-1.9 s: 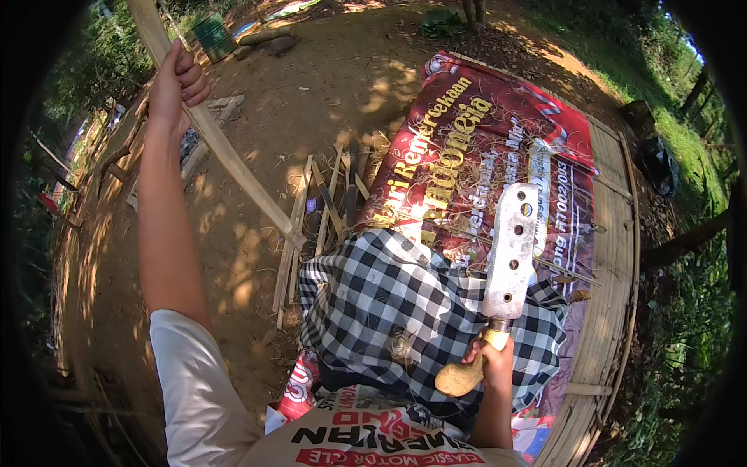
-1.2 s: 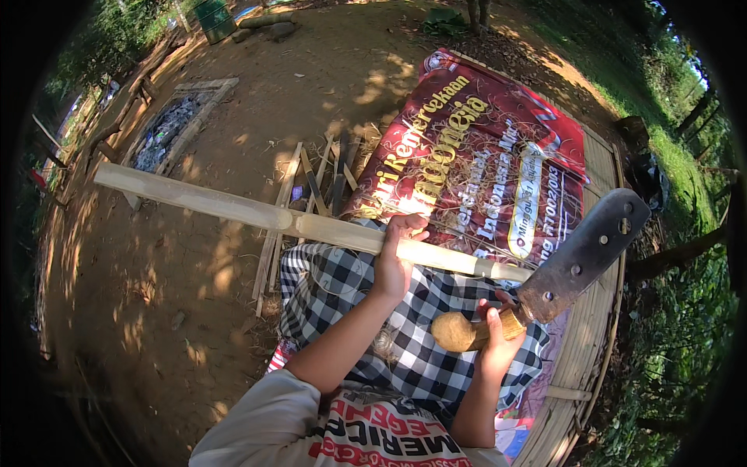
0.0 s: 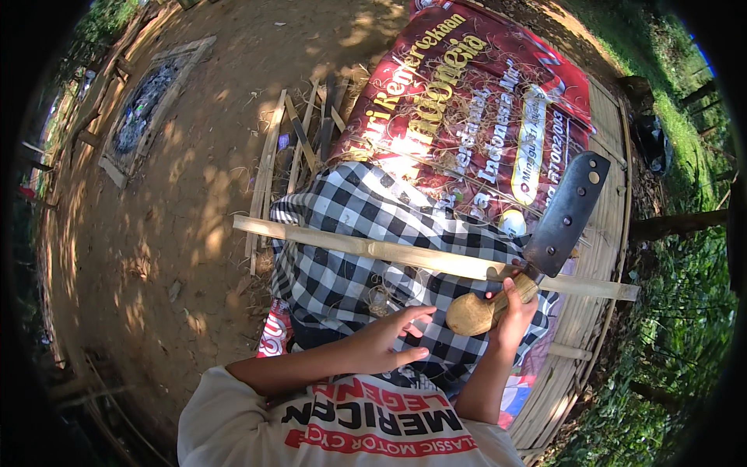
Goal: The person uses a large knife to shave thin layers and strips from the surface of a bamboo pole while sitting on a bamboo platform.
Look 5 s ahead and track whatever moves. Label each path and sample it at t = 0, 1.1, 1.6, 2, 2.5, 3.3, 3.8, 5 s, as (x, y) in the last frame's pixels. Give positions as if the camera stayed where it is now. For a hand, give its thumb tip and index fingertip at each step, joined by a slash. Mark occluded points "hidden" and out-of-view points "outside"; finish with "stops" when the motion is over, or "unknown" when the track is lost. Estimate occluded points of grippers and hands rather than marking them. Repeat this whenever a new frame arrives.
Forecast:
large knife with wooden handle: (549, 243) (369, 241) (389, 223) (512, 165) (600, 184) (429, 197) (613, 170) (467, 161)
long bamboo strip: (426, 259) (421, 192) (418, 194) (429, 193) (442, 180) (429, 174) (446, 169) (400, 216)
left hand: (422, 346)/(430, 303) (315, 285)/(305, 295) (317, 286)/(304, 298) (316, 287)/(306, 296) (317, 287)/(309, 292) (298, 289)/(291, 294) (298, 293)/(293, 292) (304, 258)/(281, 255)
right hand: (508, 278)/(516, 268) (430, 290)/(436, 265) (443, 245)/(444, 237) (539, 202)/(545, 202) (586, 219)/(590, 221) (476, 218)/(481, 210) (611, 208)/(613, 213) (460, 231)/(470, 234)

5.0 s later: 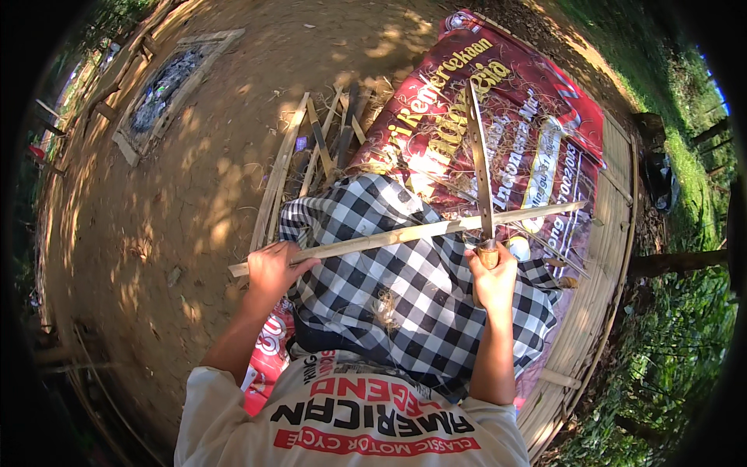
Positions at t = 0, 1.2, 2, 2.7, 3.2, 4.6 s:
large knife with wooden handle: (483, 187) (468, 156) outside (558, 39) (584, 124) (502, 161)
long bamboo strip: (414, 232) (337, 93) (495, 119) (416, 60) (415, 114) (416, 180)
left hand: (316, 262)/(295, 256) (248, 66)/(231, 28) (476, 166)/(493, 150) (361, 158)/(360, 158) (306, 202)/(288, 216) (299, 282)/(294, 282)
right hand: (469, 253)/(479, 256) (506, 230)/(511, 220) (498, 57)/(507, 48) (539, 117)/(547, 111) (553, 202)/(561, 185) (524, 236)/(531, 229)

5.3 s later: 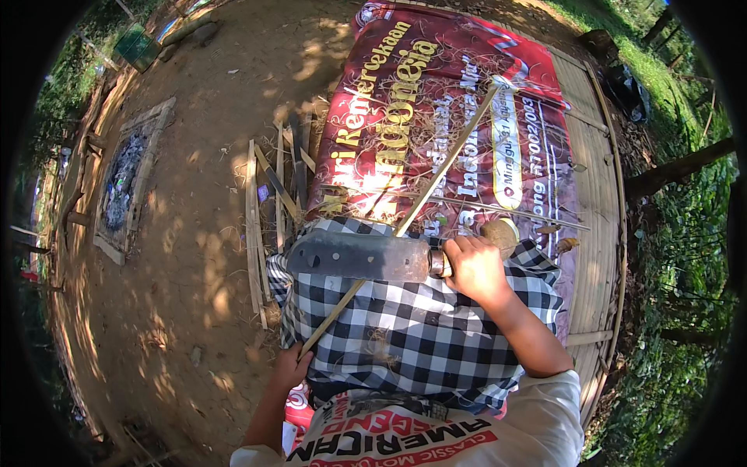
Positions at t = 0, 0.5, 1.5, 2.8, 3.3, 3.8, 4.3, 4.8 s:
large knife with wooden handle: (391, 258) (478, 152) (470, 195) (490, 237) (517, 234) (536, 225) (506, 238) (482, 243)
long bamboo strip: (406, 224) (411, 218) (390, 252) (408, 280) (411, 273) (413, 272) (412, 261) (400, 263)
left hand: (310, 353)/(304, 354) (308, 350)/(307, 349) (284, 368)/(277, 368) (284, 351)/(276, 349) (286, 350)/(278, 347) (286, 343)/(282, 340) stops
right hand: (448, 274)/(455, 255) (514, 200)/(523, 193) (478, 251)/(485, 243) (489, 309)/(496, 301) (511, 308)/(518, 299) (528, 298)/(533, 290) (508, 313)/(512, 300) (493, 313)/(498, 301)

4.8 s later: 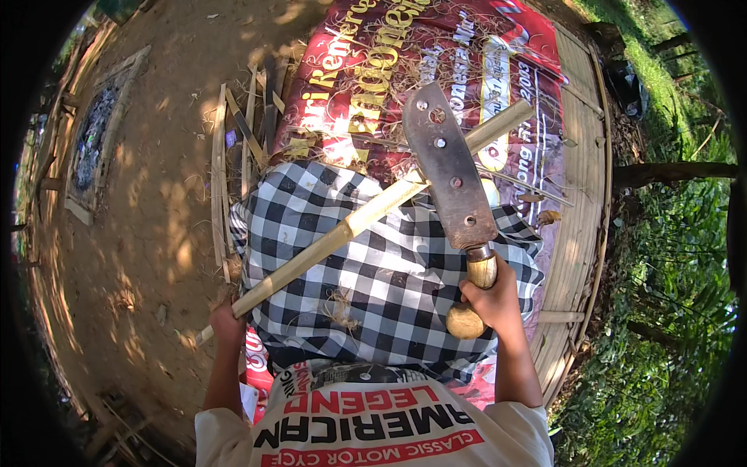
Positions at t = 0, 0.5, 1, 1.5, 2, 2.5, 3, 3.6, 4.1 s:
large knife with wooden handle: (461, 201) (452, 206) (512, 187) (534, 187) (465, 216) (456, 214) (515, 186) (511, 194) (461, 214)
long bamboo strip: (368, 216) (358, 225) (373, 217) (369, 210) (370, 208) (367, 202) (385, 181) (388, 181) (376, 203)
left hand: (241, 300)/(238, 299) (228, 315)/(225, 304) (241, 299)/(238, 295) (249, 302)/(244, 296) (240, 299)/(237, 292) (242, 297)/(237, 285) (249, 285)/(246, 280) (249, 282)/(245, 278) (243, 286)/(240, 278)
right hand: (468, 280)/(474, 267) (465, 283)/(469, 272) (499, 272)/(508, 261) (499, 272)/(507, 259) (471, 304)/(474, 288) (456, 295)/(458, 277) (485, 272)/(494, 260) (491, 288)/(498, 275) (461, 301)/(464, 285)

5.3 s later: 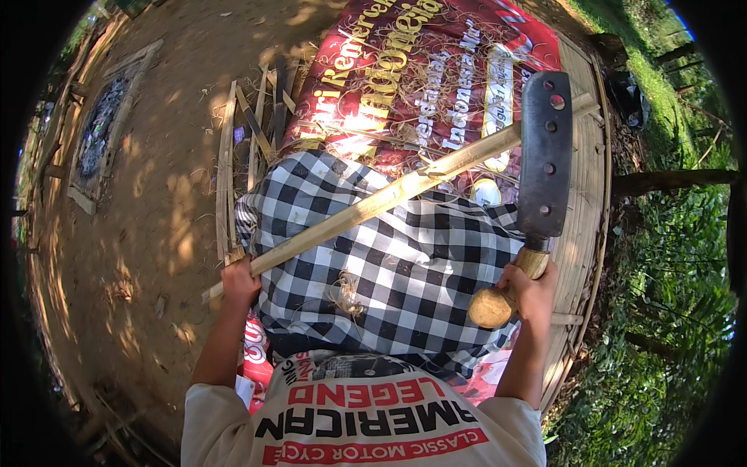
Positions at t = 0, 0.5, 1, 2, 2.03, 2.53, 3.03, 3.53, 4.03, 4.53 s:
large knife with wooden handle: (542, 196) (470, 230) (465, 226) (459, 233) (461, 231) (530, 210) (440, 241) (453, 236) (501, 222) (441, 250)
long bamboo strip: (402, 190) (388, 211) (388, 214) (390, 206) (389, 206) (404, 193) (398, 202) (389, 207) (400, 193) (398, 203)
right hand: (505, 271)/(511, 266) (467, 308)/(467, 301) (459, 302)/(463, 295) (444, 310)/(449, 306) (446, 310)/(451, 304) (485, 290)/(488, 287) (442, 325)/(445, 318) (443, 317)/(444, 311) (470, 304)/(472, 299) (440, 333)/(437, 321)

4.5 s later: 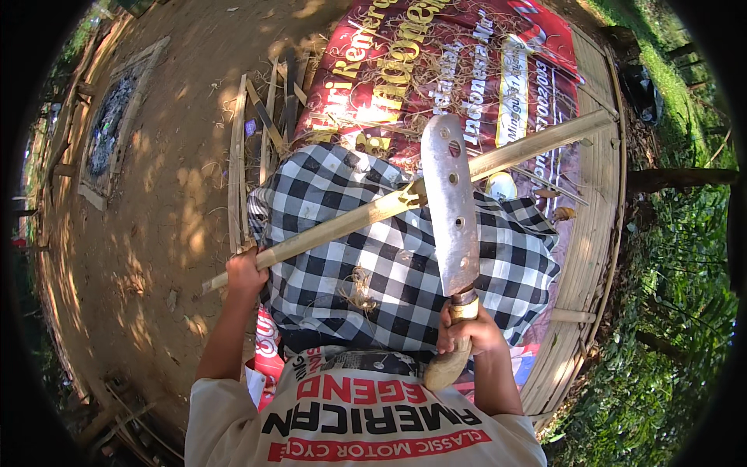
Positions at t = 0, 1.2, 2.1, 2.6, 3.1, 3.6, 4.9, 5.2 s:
large knife with wooden handle: (456, 243) (419, 241) (529, 186) (392, 214) (397, 197) (490, 122) (426, 157) (515, 113)
long bamboo strip: (412, 194) (409, 197) (403, 202) (376, 170) (381, 169) (395, 171) (400, 171) (411, 164)
left hand: (262, 259)/(259, 250) (268, 257)/(266, 243) (265, 274)/(257, 271) (265, 306)/(262, 309) (265, 309)/(263, 311) (265, 301)/(261, 305) stops
right hand: (454, 328)/(451, 315) (439, 318)/(440, 315) (491, 272)/(500, 262) (447, 263)/(460, 233) (458, 219)/(467, 203) (524, 183)/(533, 177) (487, 187)/(488, 182) (550, 153)/(555, 150)

